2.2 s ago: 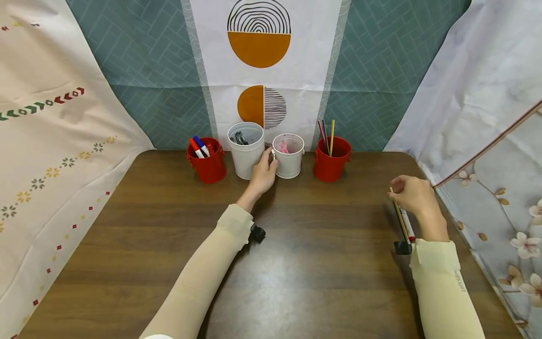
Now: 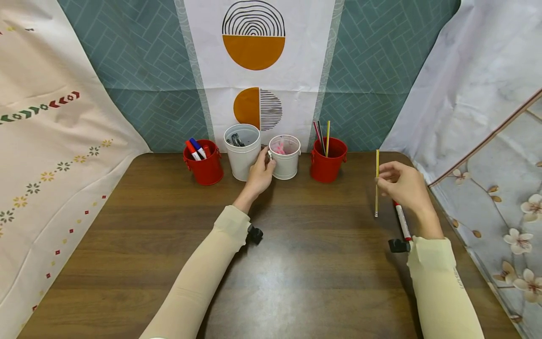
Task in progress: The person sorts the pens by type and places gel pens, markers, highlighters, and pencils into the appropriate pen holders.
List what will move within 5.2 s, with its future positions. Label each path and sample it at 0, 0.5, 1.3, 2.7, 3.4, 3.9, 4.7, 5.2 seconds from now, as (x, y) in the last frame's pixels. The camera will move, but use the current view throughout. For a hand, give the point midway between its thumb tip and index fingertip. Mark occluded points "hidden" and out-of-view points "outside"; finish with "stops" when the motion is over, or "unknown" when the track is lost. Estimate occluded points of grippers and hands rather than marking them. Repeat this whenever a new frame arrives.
yellow pencil: (377, 184) (375, 173) (376, 170) (373, 172) (371, 171) (370, 145) (341, 115) (337, 127)
left hand: (269, 152) (270, 148) (302, 151) (311, 154) stops
right hand: (376, 176) (374, 166) (375, 164) (373, 165) (371, 166) (370, 140) (340, 108) (335, 119)

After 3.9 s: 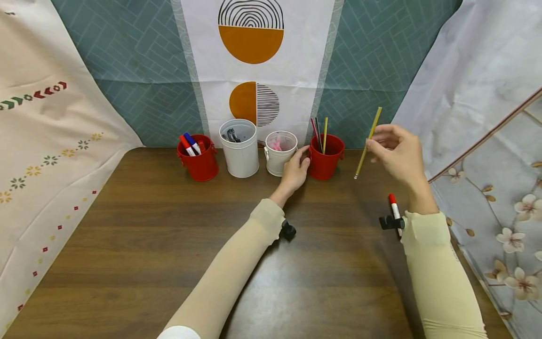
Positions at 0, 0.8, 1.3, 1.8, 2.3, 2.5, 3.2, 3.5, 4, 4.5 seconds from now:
yellow pencil: (368, 143) (339, 112) (335, 124) (325, 138) stops
right hand: (368, 138) (338, 104) (333, 116) (331, 127) (354, 119) (370, 123) (399, 165) (397, 174) (396, 198) (394, 211)

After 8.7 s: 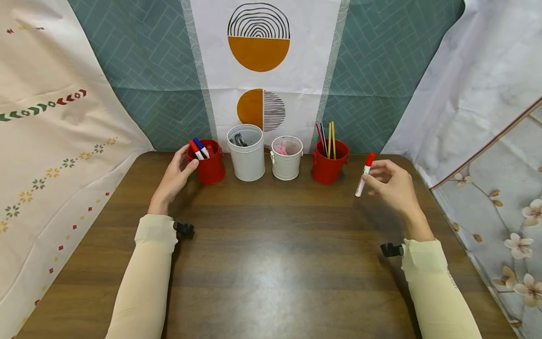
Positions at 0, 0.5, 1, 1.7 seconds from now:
white marker with red cap: (365, 175) (319, 154) (258, 132) hidden
right hand: (363, 172) (317, 150) (256, 129) unknown

